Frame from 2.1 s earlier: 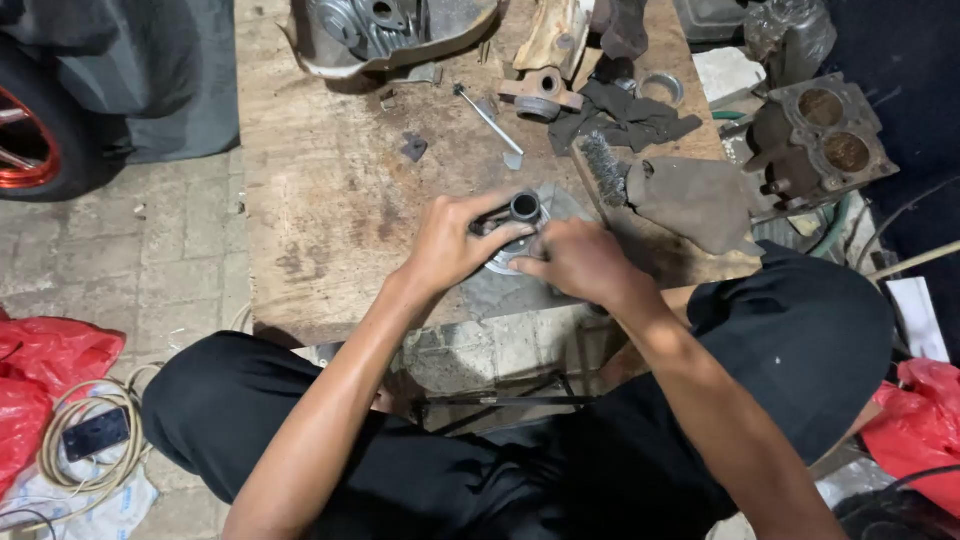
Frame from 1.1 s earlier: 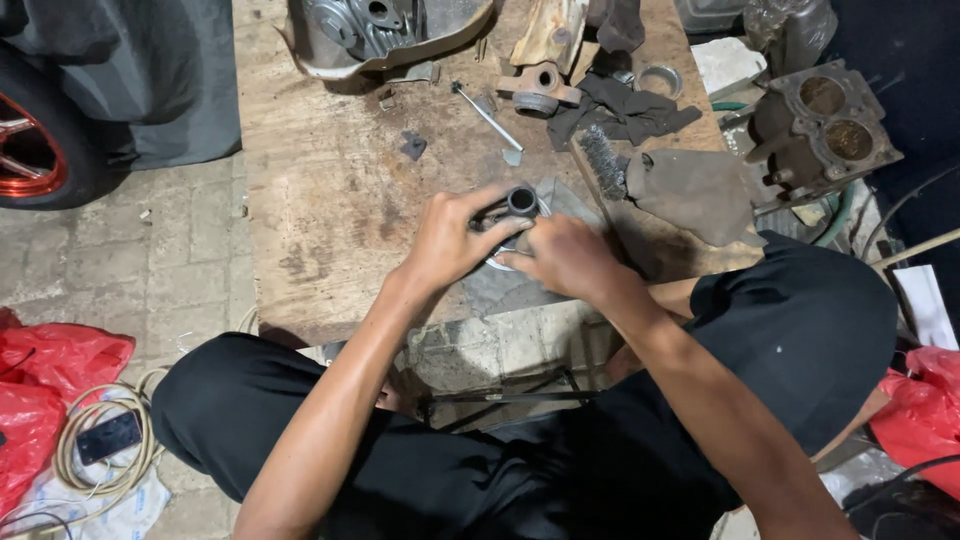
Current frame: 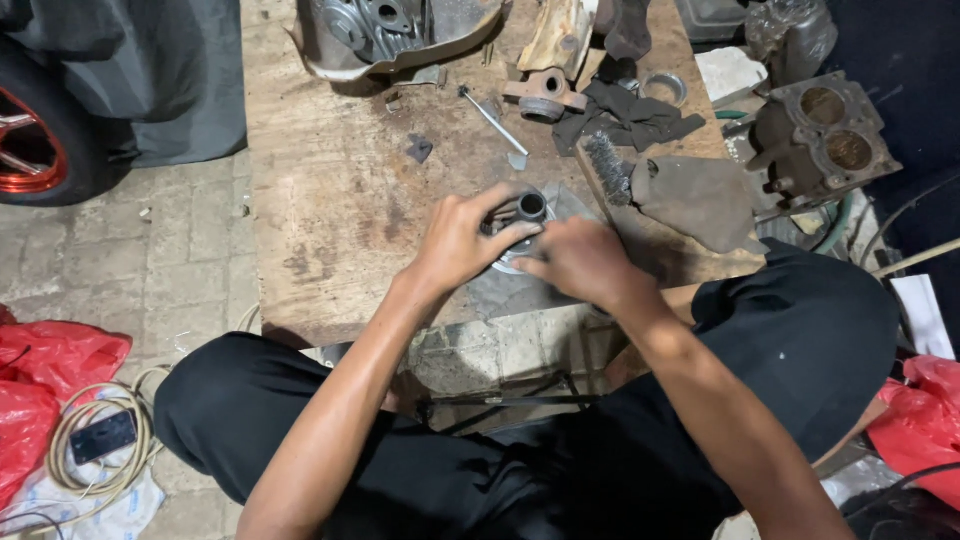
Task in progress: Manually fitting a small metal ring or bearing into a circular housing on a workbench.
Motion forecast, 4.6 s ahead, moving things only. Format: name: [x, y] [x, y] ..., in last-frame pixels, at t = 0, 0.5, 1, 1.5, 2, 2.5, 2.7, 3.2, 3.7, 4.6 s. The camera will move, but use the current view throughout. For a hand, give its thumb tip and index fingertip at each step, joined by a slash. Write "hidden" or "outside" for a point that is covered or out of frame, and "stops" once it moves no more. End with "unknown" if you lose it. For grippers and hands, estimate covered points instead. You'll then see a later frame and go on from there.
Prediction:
right hand: [514, 268]/[542, 264] [505, 267]/[540, 262] [508, 265]/[529, 270] [545, 253]/[550, 244] [520, 264]/[547, 248] [522, 270]/[546, 259] [541, 257]/[566, 248] [538, 262]/[558, 243] [515, 273]/[541, 257] [517, 268]/[534, 262]

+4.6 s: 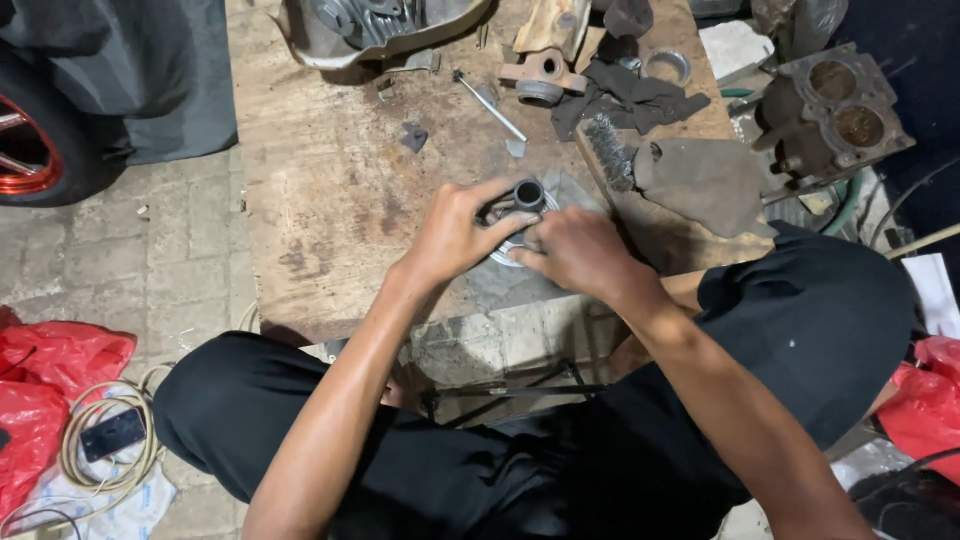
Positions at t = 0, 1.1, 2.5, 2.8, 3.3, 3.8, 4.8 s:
right hand: [518, 261]/[535, 254] [526, 262]/[550, 266] [513, 262]/[533, 260] [514, 264]/[538, 260] [520, 259]/[544, 254] [519, 263]/[545, 261] [536, 245]/[557, 256]

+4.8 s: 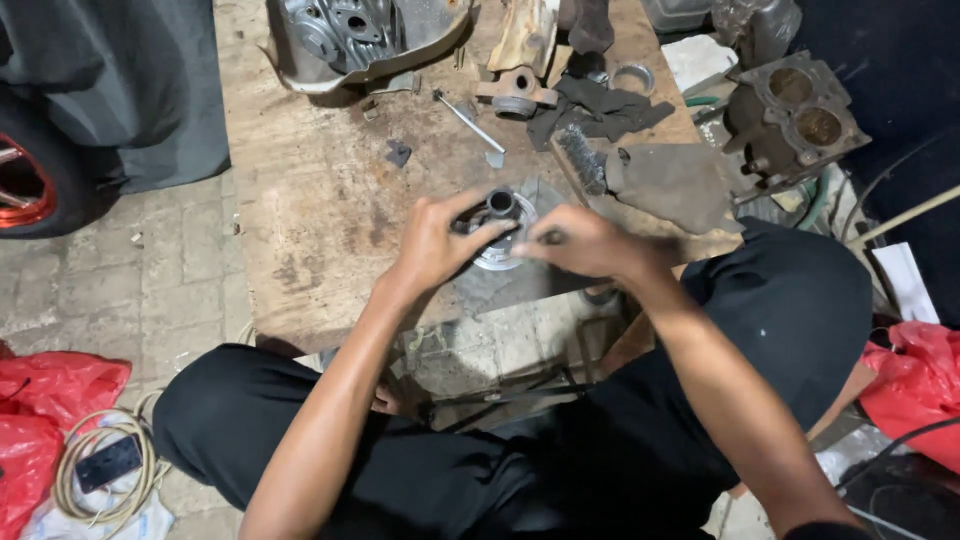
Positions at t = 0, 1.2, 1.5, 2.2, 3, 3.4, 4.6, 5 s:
left hand: [508, 233]/[508, 194] [500, 231]/[508, 205] [497, 232]/[505, 207] [513, 241]/[522, 217] [514, 225]/[516, 199] [511, 220]/[512, 194] stops
right hand: [516, 248]/[537, 258] [515, 255]/[526, 254] [518, 249]/[535, 247] [518, 260]/[539, 255] [518, 261]/[536, 243] [502, 267]/[525, 256] [497, 267]/[523, 260] [494, 265]/[522, 264]

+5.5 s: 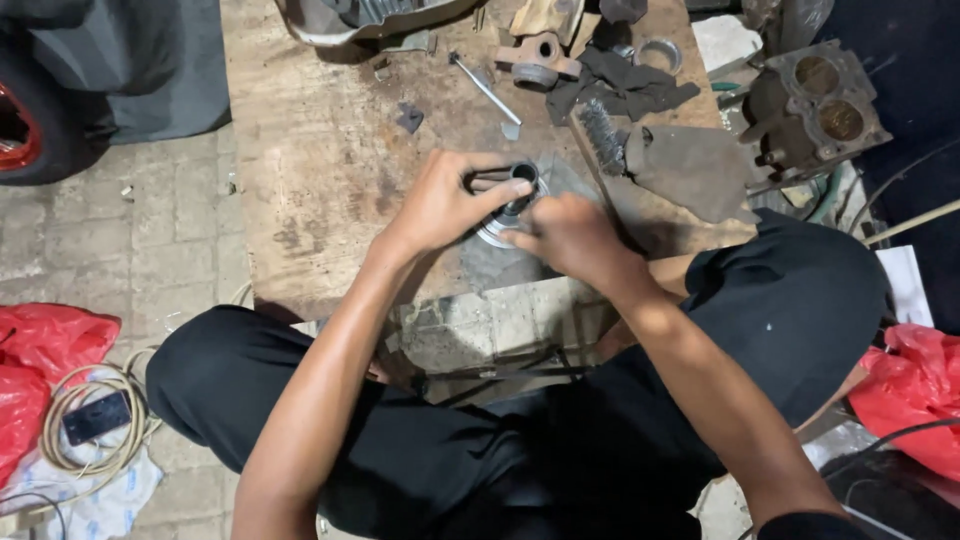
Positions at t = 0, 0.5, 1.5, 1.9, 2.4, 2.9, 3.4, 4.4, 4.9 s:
right hand: [507, 246]/[535, 234] [518, 242]/[544, 247] [497, 243]/[529, 237] [501, 238]/[532, 232] [504, 244]/[541, 237] [508, 239]/[540, 230] [499, 247]/[535, 239] [503, 241]/[524, 231] [527, 230]/[548, 233]

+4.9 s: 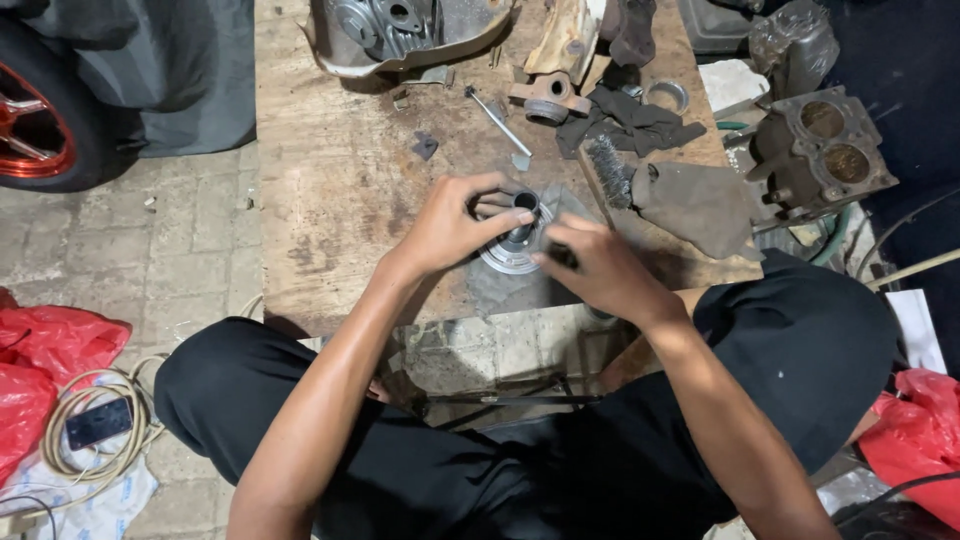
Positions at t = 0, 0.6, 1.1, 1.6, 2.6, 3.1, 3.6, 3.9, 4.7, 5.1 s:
right hand: [533, 258]/[553, 262] [528, 264]/[535, 256] [521, 264]/[534, 242] [507, 273]/[540, 263] [502, 269]/[534, 266] [508, 268]/[530, 260] [508, 269]/[530, 268] [505, 265]/[544, 258] [508, 269]/[540, 270] [508, 264]/[541, 270]

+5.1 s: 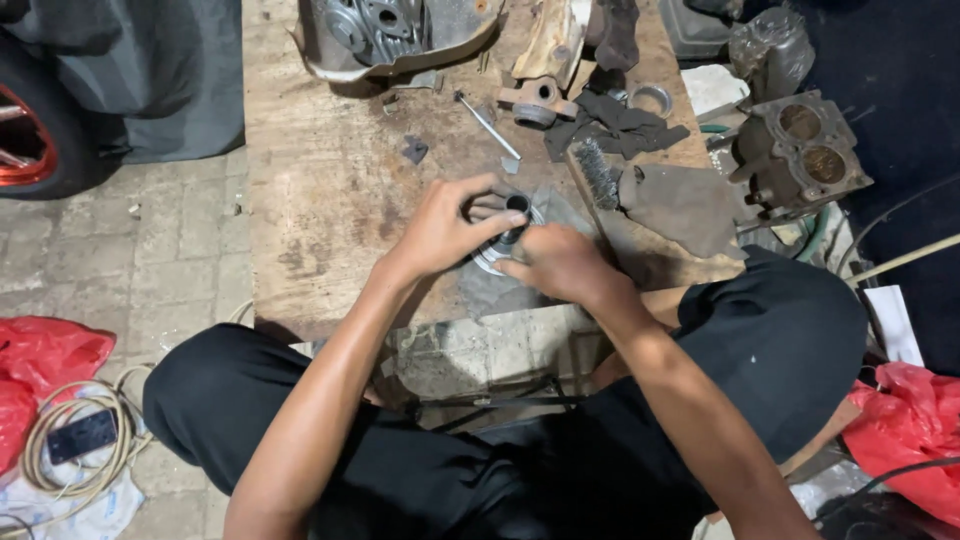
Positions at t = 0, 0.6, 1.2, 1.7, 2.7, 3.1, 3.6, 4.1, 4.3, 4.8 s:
left hand: [522, 222]/[519, 203] [521, 253]/[522, 225] [522, 269]/[525, 238] [518, 245]/[516, 220] [502, 242]/[490, 214] [507, 250]/[492, 219] [521, 253]/[510, 221] [524, 252]/[526, 229] stops
right hand: [499, 267]/[532, 272] [539, 268]/[565, 281] [534, 271]/[541, 268] [507, 273]/[534, 275] [498, 278]/[512, 255] [516, 267]/[523, 268] [531, 267]/[541, 263] [516, 282]/[541, 281] [507, 286]/[530, 281] [503, 280]/[520, 282]

